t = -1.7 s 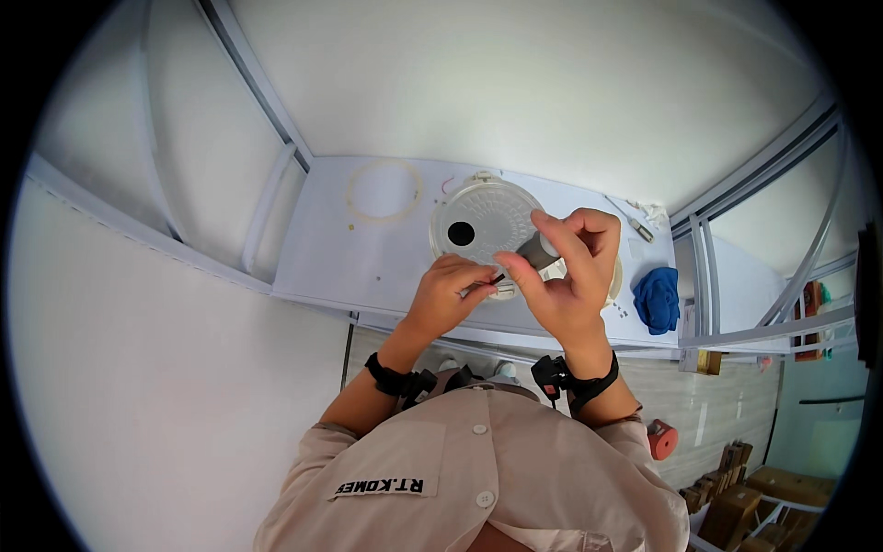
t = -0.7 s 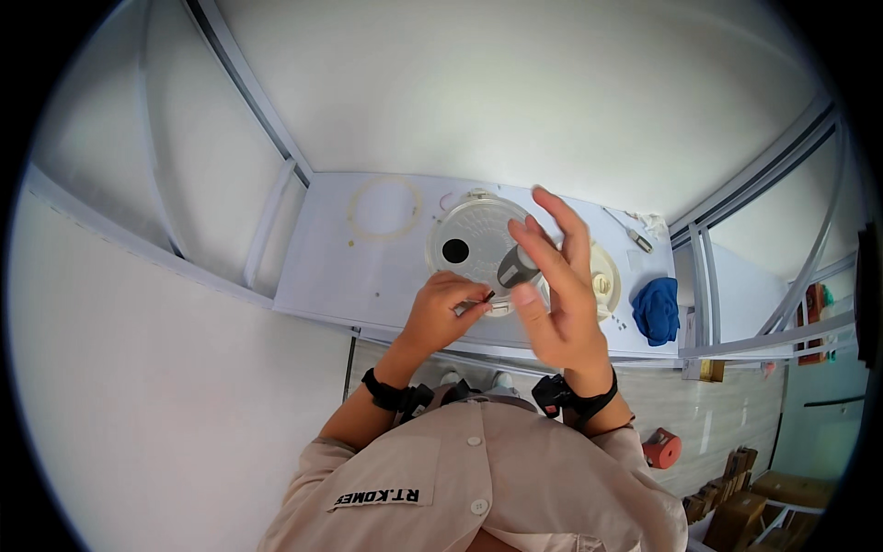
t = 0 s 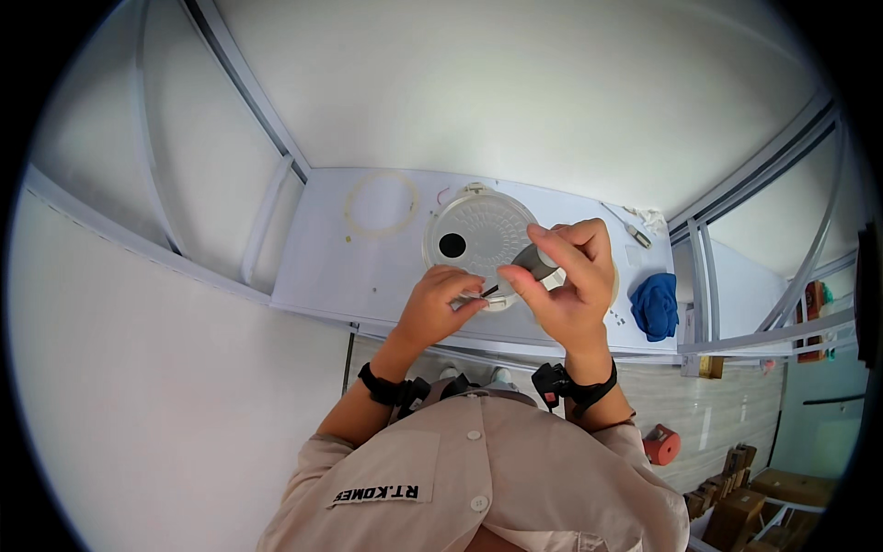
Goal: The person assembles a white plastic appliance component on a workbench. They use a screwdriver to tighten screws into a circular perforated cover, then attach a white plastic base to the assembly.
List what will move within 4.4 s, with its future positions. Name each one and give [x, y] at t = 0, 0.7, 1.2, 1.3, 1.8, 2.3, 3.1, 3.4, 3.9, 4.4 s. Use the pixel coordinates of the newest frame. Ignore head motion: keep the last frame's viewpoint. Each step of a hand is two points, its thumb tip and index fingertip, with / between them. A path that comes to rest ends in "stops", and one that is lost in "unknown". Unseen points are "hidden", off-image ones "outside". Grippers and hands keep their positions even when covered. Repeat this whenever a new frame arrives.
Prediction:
large gray-handled screwdriver: [524, 266] [510, 272] [508, 280] [514, 277] [516, 271] [512, 264] [503, 268] [524, 259] [540, 284] [519, 298]
left hand: [483, 304]/[480, 286] [481, 304]/[479, 287] [481, 304]/[479, 287] [482, 303]/[480, 287] [483, 302]/[479, 288] [483, 302]/[480, 289] [482, 302]/[480, 289] [482, 299]/[479, 287] [483, 295]/[484, 289] [461, 285]/[469, 278]
right hand: [508, 279]/[533, 218] [491, 291]/[506, 235] [492, 303]/[501, 255] [497, 291]/[511, 248] [495, 290]/[517, 231] [494, 282]/[509, 233] [491, 274]/[504, 225] [504, 271]/[554, 196] [541, 294]/[532, 263] [500, 307]/[512, 287]

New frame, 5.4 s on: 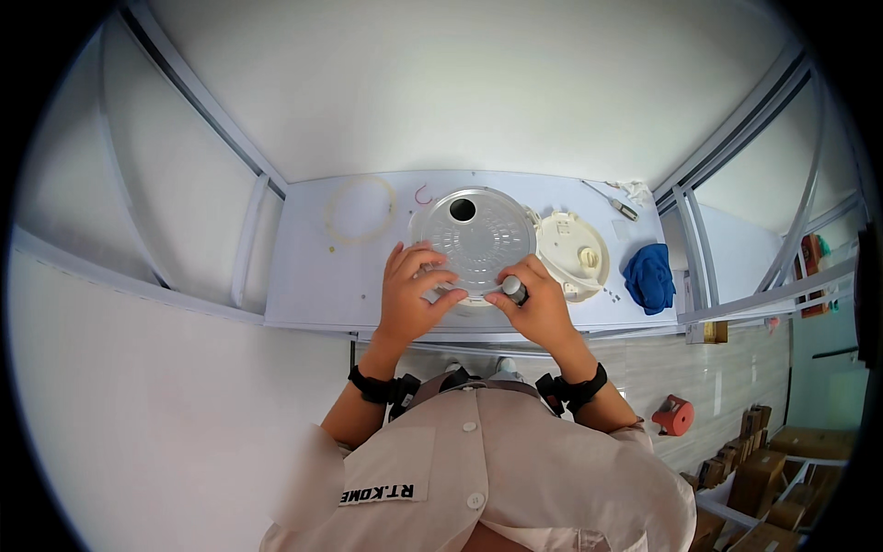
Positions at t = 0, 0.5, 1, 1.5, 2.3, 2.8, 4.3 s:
large gray-handled screwdriver: [513, 290] [545, 282] [647, 294] [671, 284] [689, 279] [676, 284] [673, 269]
left hand: [461, 295]/[451, 281] [475, 294]/[474, 281] [580, 307]/[586, 286] [563, 289]/[556, 276] [588, 269]/[587, 252] [552, 254]/[542, 244] [578, 279]/[580, 274]
right hand: [489, 298]/[503, 278] [519, 282]/[530, 266] [650, 276]/[655, 268] [671, 268]/[669, 258] [685, 264]/[685, 256] [672, 272]/[671, 263] [723, 266]/[706, 249]

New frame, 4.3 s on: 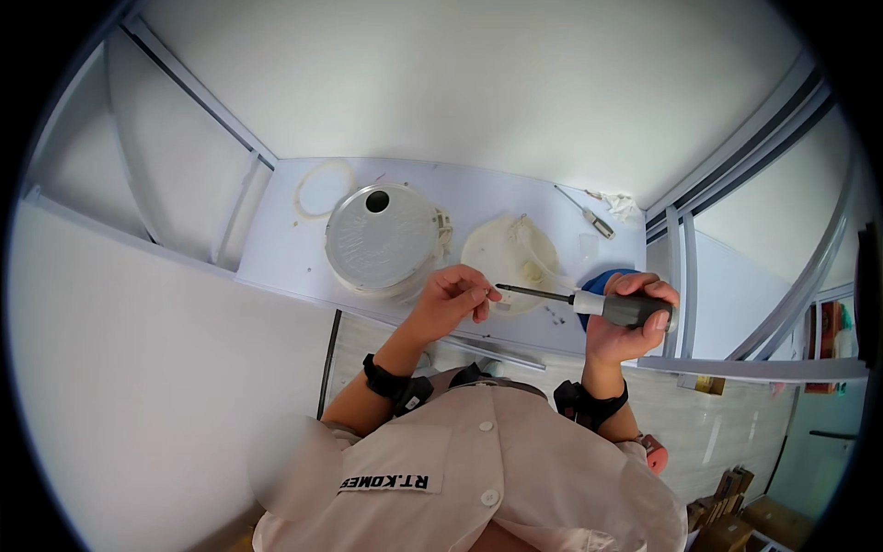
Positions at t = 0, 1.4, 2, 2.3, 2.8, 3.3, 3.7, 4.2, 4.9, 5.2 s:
large gray-handled screwdriver: [590, 304] [473, 352] [455, 329] [458, 315] [413, 294] [389, 278] [383, 273] [369, 265] [330, 255] [314, 263]
small metal screw: [494, 286] [410, 310] [404, 314] [371, 309] [332, 289] hidden hidden hidden hidden hidden
left hand: [479, 291]/[484, 286] [402, 307]/[412, 305] [397, 318]/[410, 302] [382, 320]/[393, 291] [379, 294]/[371, 274] [382, 290]/[375, 278] stops
right hand: [663, 316]/[649, 288] [517, 378]/[561, 343] [460, 337]/[574, 314] [471, 320]/[564, 297] [416, 301]/[505, 273] [385, 284]/[443, 239] [380, 280]/[428, 228] [366, 273]/[402, 215] [333, 266]/[332, 214] [314, 267]/[310, 217]

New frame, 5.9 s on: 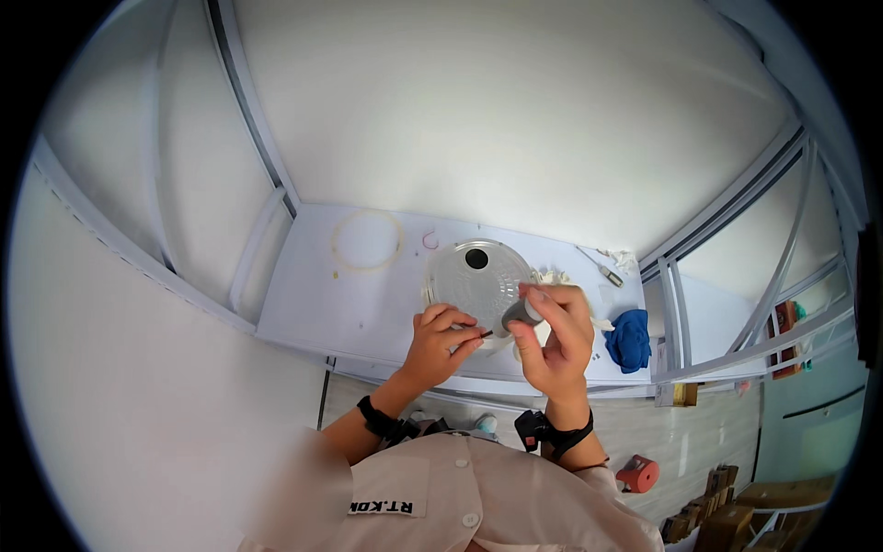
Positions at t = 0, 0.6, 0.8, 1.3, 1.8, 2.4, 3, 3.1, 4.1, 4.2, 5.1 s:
right hand: [510, 325]/[522, 291] [512, 330]/[527, 299] [502, 338]/[520, 296] [494, 335]/[498, 297] [486, 338]/[506, 292] [494, 328]/[513, 299] [500, 323]/[522, 282] [499, 322]/[522, 280] [502, 323]/[516, 290] [493, 321]/[515, 290] [495, 318]/[502, 283]

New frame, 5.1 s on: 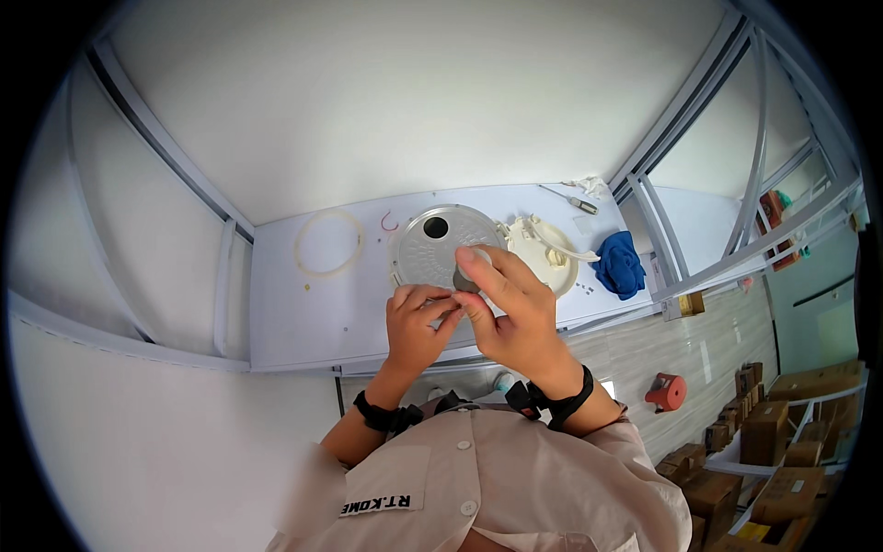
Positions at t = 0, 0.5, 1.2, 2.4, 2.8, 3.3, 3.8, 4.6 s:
large gray-handled screwdriver: [466, 277] [461, 266] [513, 273] [528, 285] [616, 274] [629, 246] [630, 244] [659, 231]
left hand: [458, 309]/[455, 304] [458, 310]/[455, 305] [447, 311]/[449, 306] [469, 308]/[473, 303] [562, 318]/[567, 310] [515, 274]/[509, 254] [505, 268]/[502, 264] [549, 242]/[554, 244]
right hand: [462, 289]/[454, 251] [453, 291]/[462, 231] [509, 285]/[498, 254] [504, 289]/[509, 275] [604, 266]/[608, 254] [615, 244]/[617, 233] [614, 247]/[616, 235] [667, 247]/[661, 217]

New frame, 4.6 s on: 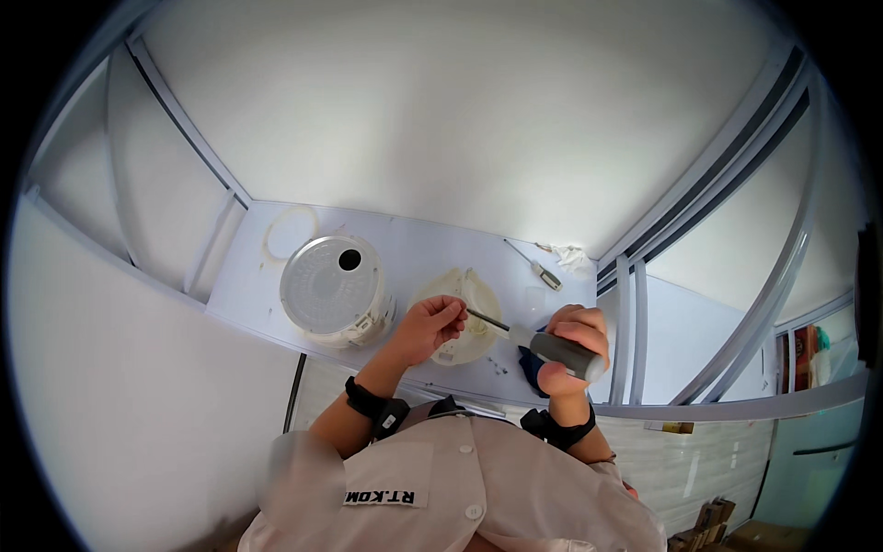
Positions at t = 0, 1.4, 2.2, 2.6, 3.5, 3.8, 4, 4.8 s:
large gray-handled screwdriver: [535, 341] [519, 341] [307, 315] [283, 304] [290, 303] [287, 306] [269, 314] [256, 305]
small metal screw: [464, 308] [447, 325] hidden hidden hidden hidden hidden hidden
left hand: [453, 303]/[462, 307] [438, 320]/[445, 323] [327, 345]/[327, 327] [322, 342]/[327, 317] [325, 335]/[324, 324] stops
right hand: [530, 366]/[555, 323] [531, 360]/[608, 325] [304, 321]/[346, 268] [279, 302]/[296, 258] [280, 301]/[301, 268] [277, 305]/[295, 275] [266, 317]/[259, 286] [252, 317]/[252, 273]

